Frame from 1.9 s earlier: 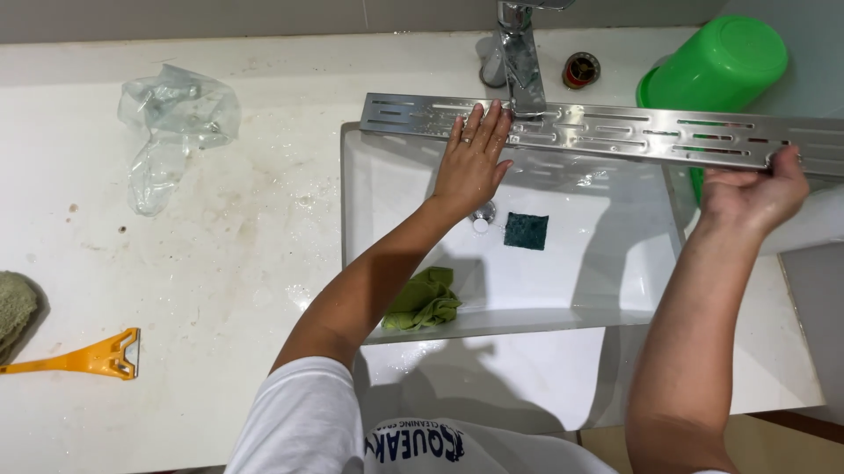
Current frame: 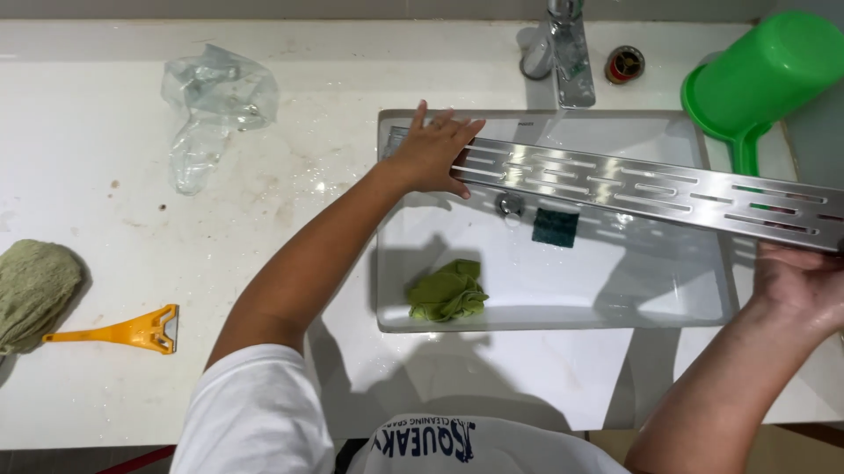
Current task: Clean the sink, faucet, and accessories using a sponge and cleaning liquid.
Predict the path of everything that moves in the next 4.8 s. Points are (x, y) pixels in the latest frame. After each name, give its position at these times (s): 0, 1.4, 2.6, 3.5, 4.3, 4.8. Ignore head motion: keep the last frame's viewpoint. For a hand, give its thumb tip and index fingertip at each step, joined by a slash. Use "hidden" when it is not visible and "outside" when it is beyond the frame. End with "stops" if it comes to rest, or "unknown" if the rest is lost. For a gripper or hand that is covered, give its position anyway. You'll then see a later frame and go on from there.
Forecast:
long slotted steel drain cover: (620, 186) (526, 101) (268, 140) (333, 49) (521, 2) outside
chrome faucet lever: (567, 7) (567, 7) (567, 7) outside outside outside
left hand: (466, 201)/(488, 117) (402, 135)/(401, 64) (195, 204)/(158, 132) (272, 107)/(237, 56) (431, 53)/outside (437, 8)/outside
right hand: outside (693, 121)/(659, 122) (653, 88)/(629, 101) (578, 67)/(615, 9) stops

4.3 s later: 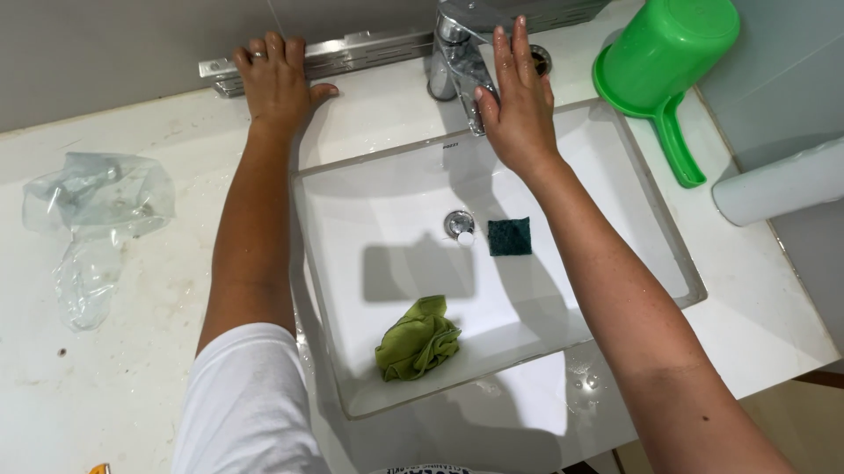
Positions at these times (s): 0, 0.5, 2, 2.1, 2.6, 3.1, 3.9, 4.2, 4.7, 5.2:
long slotted steel drain cover: (402, 47) (400, 44) (413, 69) stops
small red and brass drain insert: (539, 62) (539, 62) (510, 91) (512, 97) (538, 75) hidden hidden (485, 34) stops
round metal drain strainer: (542, 57) (542, 57) (517, 69) (516, 73) (522, 72) (524, 59) (528, 39) stops
small white bottle cap: (466, 238) (466, 238) (466, 238) (466, 238) (466, 238) (470, 227) (364, 157) (315, 125) stops
dark green scouring pad: (509, 237) (509, 237) (509, 237) (509, 237) (509, 237) (509, 237) (547, 134) (492, 87) stops
chrome faucet lever: (475, 18) (475, 18) (475, 18) (475, 18) (475, 18) (475, 18) (475, 18) (475, 18) (457, 77) (464, 78)
left hand: (334, 97)/(291, 45) (327, 52)/(311, 39) (471, 265)/(471, 231) (470, 265)/(469, 232) (450, 267)/(445, 241) (464, 263)/(461, 218) (350, 134)/(347, 104) (404, 176)/(398, 150) (487, 137)/(495, 132) (338, 269)/(347, 264)
right hand: (480, 90)/(498, 30) (478, 92)/(495, 31) (500, 111)/(513, 70) (504, 117)/(513, 73) (520, 84)/(530, 59) outside/(568, 21) (542, 151)/(536, 112) (534, 44)/(532, 19) (514, 44)/(488, 42) (450, 186)/(446, 195)

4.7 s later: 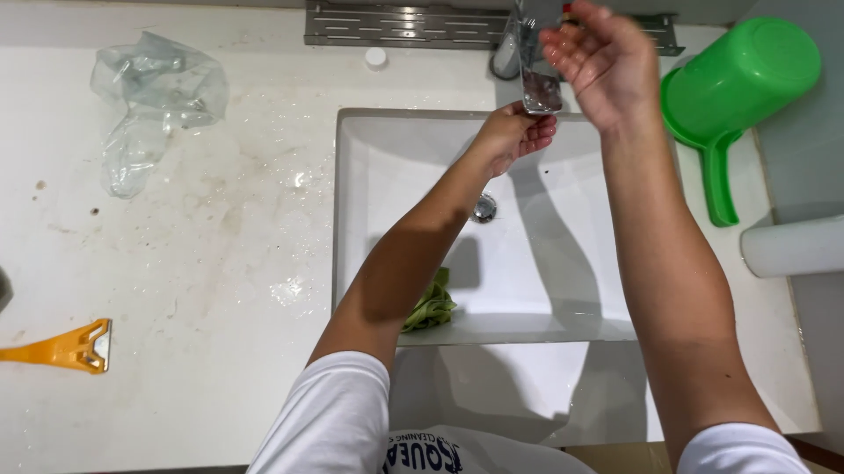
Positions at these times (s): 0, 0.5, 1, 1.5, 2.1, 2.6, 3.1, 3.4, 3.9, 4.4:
orange plastic scraper: (63, 350) (63, 350) (83, 303) (492, 152) (609, 162) (556, 39) (562, 19) (559, 12) outside (558, 23)
chrome faucet lever: (543, 26) (536, 51) (557, 18) outside stops
left hand: (542, 114)/(551, 112) (371, 196)/(381, 194) (82, 321)/(60, 322) (480, 170)/(472, 153) (500, 87)/(496, 78) (505, 20)/(532, 21) (468, 14)/(539, 22) (468, 17)/(541, 21) (485, 23)/(546, 23) (479, 25)/(547, 25)
right hand: (604, 11)/(578, 6) (491, 156)/(485, 163) (573, 45)/(581, 4) (567, 137)/(583, 104) (602, 170)/(617, 145) (556, 47)/(560, 16) (563, 28)/(564, 8) (558, 27)/(560, 5) outside (563, 26)/(562, 5)

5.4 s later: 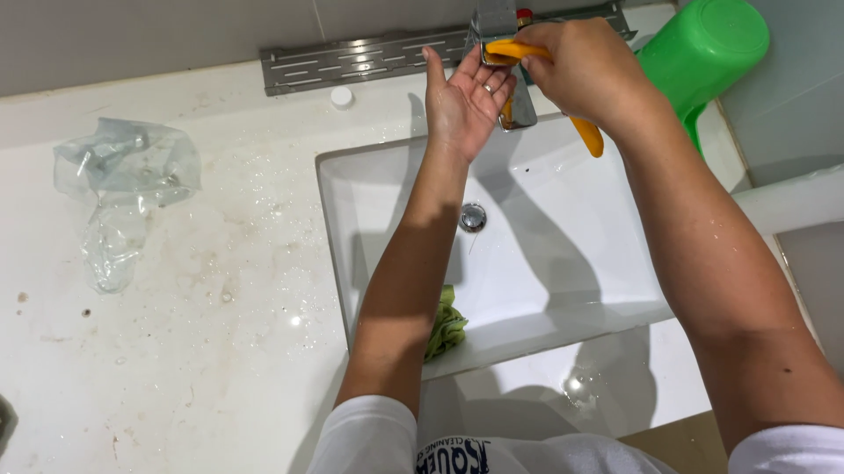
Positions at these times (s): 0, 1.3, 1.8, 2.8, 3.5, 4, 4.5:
orange plastic scraper: (527, 53) (516, 21) (516, 58) (525, 165) (620, 140) (499, 177) (495, 189)
chrome faucet lever: (496, 20) (496, 20) (496, 20) (512, 29) (497, 19) stops
left hand: (424, 57)/(496, 44) (423, 65)/(495, 52) (411, 63)/(493, 45) (496, 40)/(512, 43) (503, 153)/(510, 151) (459, 71)/(468, 68) (509, 181)/(519, 189)
right hand: (530, 71)/(522, 47) (514, 40)/(503, 24) (518, 53)/(500, 38) (526, 159)/(513, 166) (601, 148)/(619, 125) (515, 174)/(502, 182) (527, 188)/(526, 176)

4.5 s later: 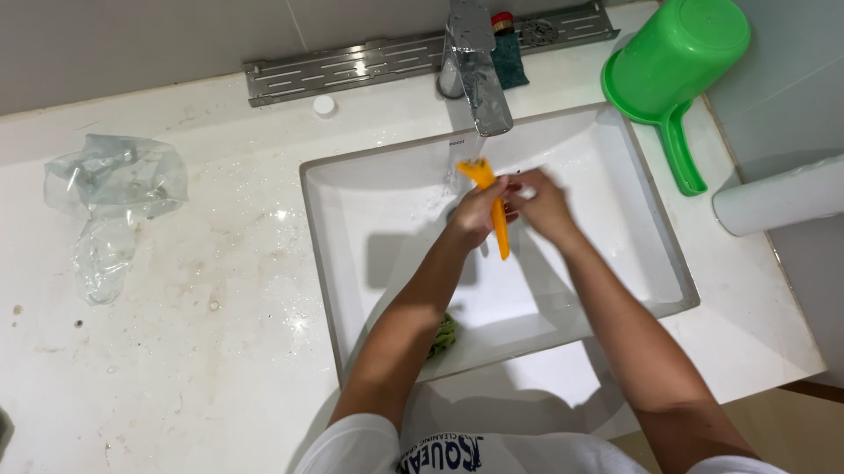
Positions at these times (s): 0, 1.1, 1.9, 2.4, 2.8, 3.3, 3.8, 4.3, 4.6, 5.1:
orange plastic scraper: (488, 184) (400, 144) (414, 157) (524, 107) (492, 81) (502, 69) (497, 65) (507, 94) (512, 122) (512, 118)
green plastic water dipper: (677, 58) (460, 176) (458, 187) stops
left hand: (500, 176)/(512, 184) (418, 150)/(406, 152) (434, 162)/(425, 157) (409, 118)/(423, 117) (415, 112)/(449, 116) (431, 122)/(449, 120) (439, 121)/(461, 121) (434, 129)/(448, 122) (428, 127)/(448, 123) (425, 128)/(442, 124)
right hand: (519, 182)/(519, 170) (523, 206)/(508, 200) (445, 179)/(444, 174) (548, 135)/(542, 101) (517, 118)/(502, 70) (527, 103)/(513, 59) (528, 95)/(511, 52) (541, 125)/(520, 86) (544, 133)/(521, 97) (552, 141)/(526, 107)

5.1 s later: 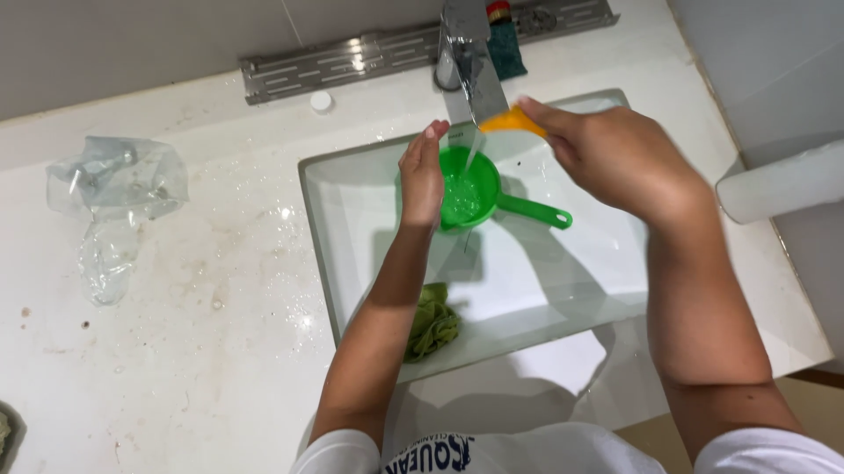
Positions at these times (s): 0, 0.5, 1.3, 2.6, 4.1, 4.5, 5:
orange plastic scraper: (517, 121) (503, 86) (476, 226) (436, 32) (423, 35) (424, 12) (562, 127)
green plastic water dipper: (463, 188) (463, 188) (463, 188) outside (487, 226) (479, 208) (457, 218)
chrome faucet lever: (466, 18) (466, 18) (466, 18) (466, 18) (473, 27) (484, 20) (480, 19)
left hand: (429, 132)/(446, 126) (425, 122)/(437, 110) (489, 238)/(508, 234) (490, 40)/(460, 24) (448, 46)/(452, 49) (451, 23)/(452, 22) (554, 182)/(526, 156)
right hand: (559, 144)/(531, 109) (535, 107)/(511, 71) (511, 266)/(504, 242) (593, 52)/(635, 21) (566, 235)/(543, 234) (549, 220)/(546, 207) (555, 212)/(581, 139)

